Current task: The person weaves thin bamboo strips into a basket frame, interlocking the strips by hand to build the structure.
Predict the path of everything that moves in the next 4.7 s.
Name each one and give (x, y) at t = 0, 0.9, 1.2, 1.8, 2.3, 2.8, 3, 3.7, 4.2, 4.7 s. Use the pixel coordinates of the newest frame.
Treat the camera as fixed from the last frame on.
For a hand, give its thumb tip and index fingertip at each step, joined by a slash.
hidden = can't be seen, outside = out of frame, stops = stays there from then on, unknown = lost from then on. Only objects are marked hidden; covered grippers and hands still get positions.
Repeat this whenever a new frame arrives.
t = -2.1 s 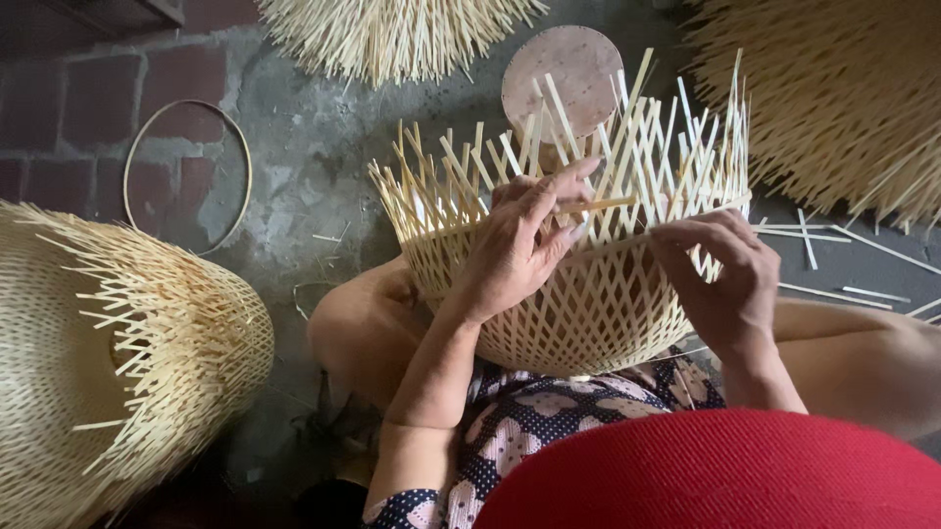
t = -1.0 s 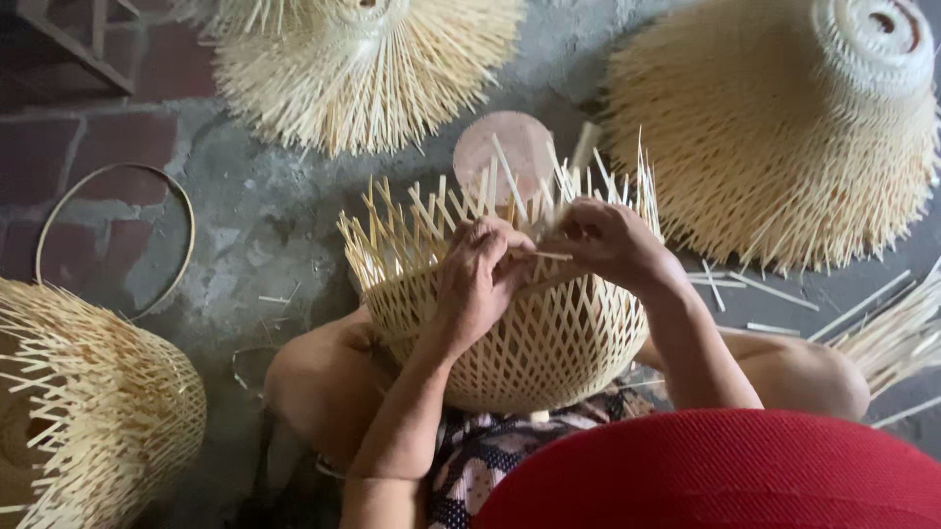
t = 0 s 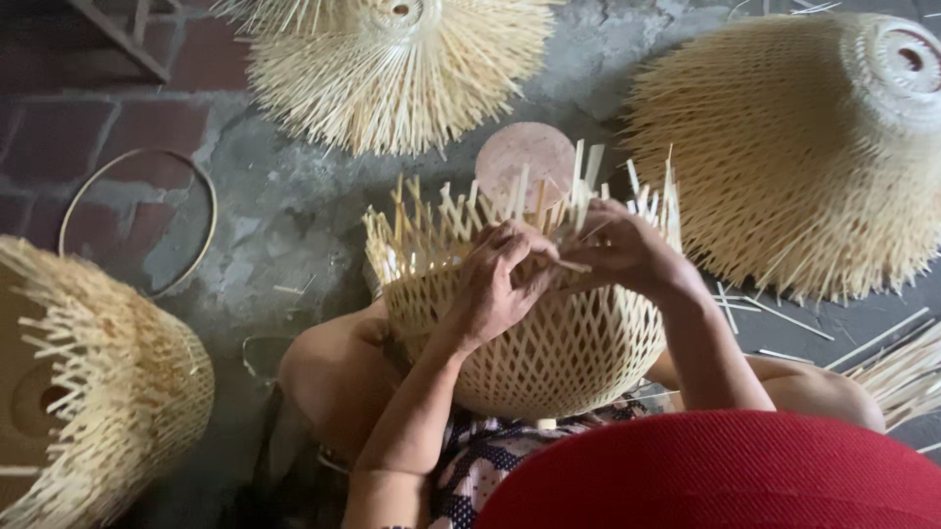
partly woven bamboo basket: (526, 309) (530, 307) (530, 307) (535, 287) (524, 300) (517, 302) (527, 292) (531, 310) (525, 308) (525, 315)
left hand: (555, 269)/(547, 255) (538, 242)/(534, 229) (539, 231)/(531, 210) (578, 468)/(598, 440) (572, 396)/(584, 365) (559, 352)/(568, 324) (546, 331)/(555, 304) (549, 252)/(532, 231) (557, 238)/(531, 203) (565, 257)/(538, 225)
right hand: (574, 248)/(570, 248) (588, 245)/(606, 245) (599, 244)/(607, 249) (602, 237)/(615, 237) (594, 243)/(609, 244) (588, 245)/(603, 248) (602, 244)/(613, 241) (599, 251)/(616, 255) (594, 249)/(616, 255) (589, 252)/(603, 256)

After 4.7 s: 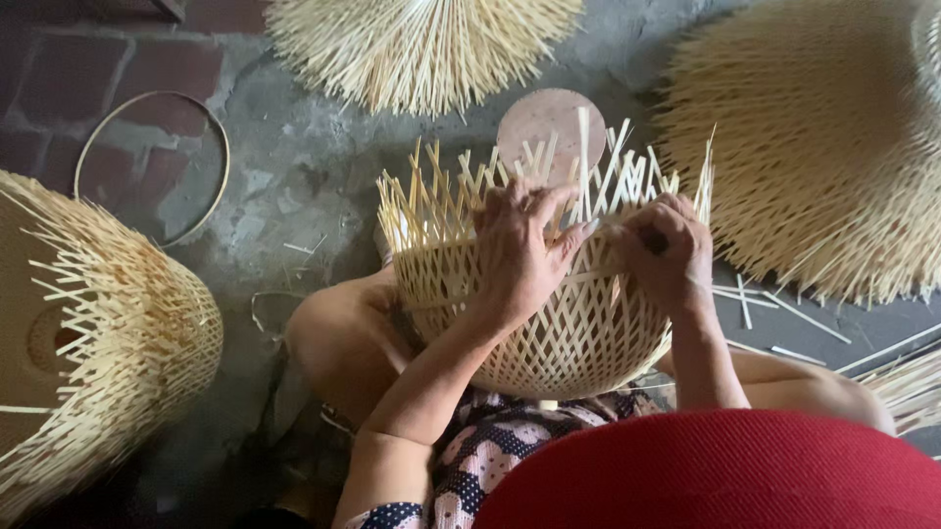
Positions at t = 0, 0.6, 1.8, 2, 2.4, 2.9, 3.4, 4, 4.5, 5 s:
partly woven bamboo basket: (544, 288) (542, 282) (555, 283) (553, 285) (551, 287) (555, 288) (556, 288) (547, 286) (556, 283) (563, 279)
left hand: (593, 231)/(568, 194) (575, 219)/(555, 218) (563, 244)/(556, 214) (569, 243)/(564, 218) (545, 228)/(535, 212) (544, 240)/(540, 214) (547, 242)/(540, 214) (542, 237)/(535, 221) (586, 248)/(588, 221) (588, 245)/(602, 216)
right hand: (616, 229)/(631, 233) (614, 223)/(631, 226) (633, 226)/(648, 227) (629, 226)/(646, 230) (628, 227)/(643, 229) (644, 223)/(656, 221) (576, 217)/(575, 203) (644, 237)/(652, 228) (652, 237)/(662, 232) (685, 243)/(690, 238)

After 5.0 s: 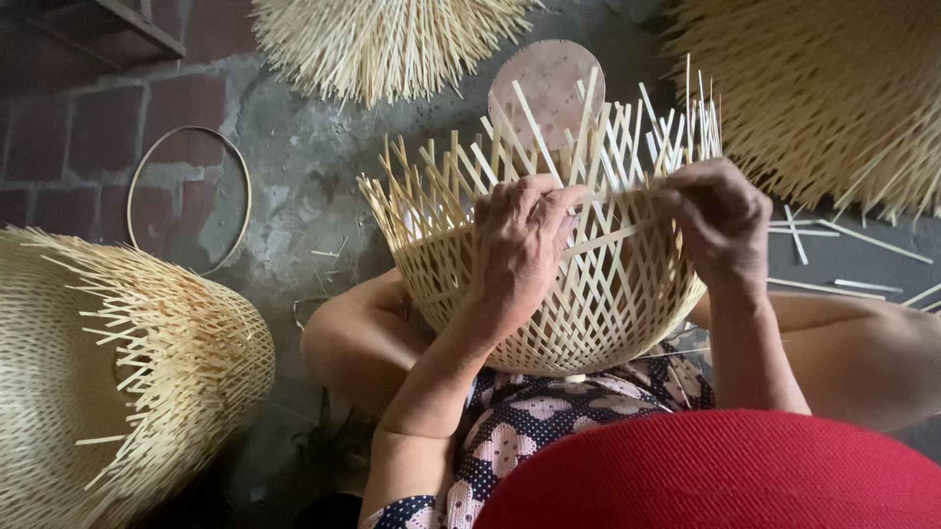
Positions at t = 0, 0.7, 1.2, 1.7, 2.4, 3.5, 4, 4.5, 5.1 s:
partly woven bamboo basket: (547, 260) (553, 260) (551, 258) (542, 265) (527, 293) (543, 268) (544, 264) stops
left hand: (571, 218)/(575, 187) (583, 219)/(570, 201) (583, 226)/(575, 183) (586, 229)/(574, 187) (587, 244)/(577, 209) (584, 220)/(589, 180) (590, 218)/(593, 193) (601, 209)/(600, 152) (550, 235)/(545, 205)
right hand: (671, 199)/(675, 194) (630, 209)/(629, 197) (617, 210)/(613, 201) (612, 209)/(611, 200) (594, 219)/(593, 192) (635, 191)/(629, 180) (652, 193)/(645, 188) (692, 167)/(699, 159) (624, 299)/(623, 253)

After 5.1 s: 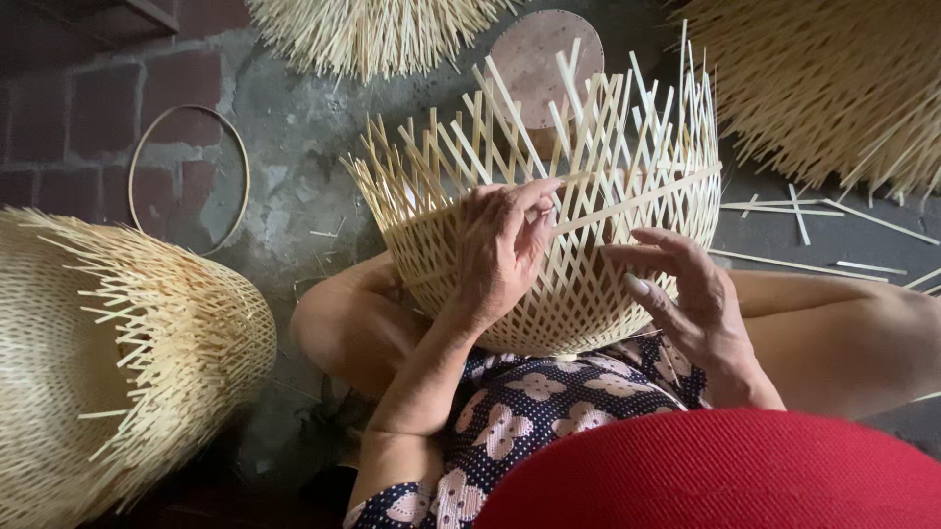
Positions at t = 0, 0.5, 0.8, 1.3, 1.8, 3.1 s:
partly woven bamboo basket: (550, 238) (545, 242) (545, 241) (540, 258) (537, 249) (550, 234)
left hand: (555, 214)/(549, 183) (546, 214)/(538, 178) (553, 209)/(547, 172) (577, 206)/(564, 177) (580, 204)/(558, 182) (584, 200)/(591, 169)
right hand: (633, 282)/(633, 233) (674, 253)/(671, 239) (621, 176)/(613, 157) (598, 184)/(596, 165) (617, 180)/(616, 170) (617, 177)/(613, 174)

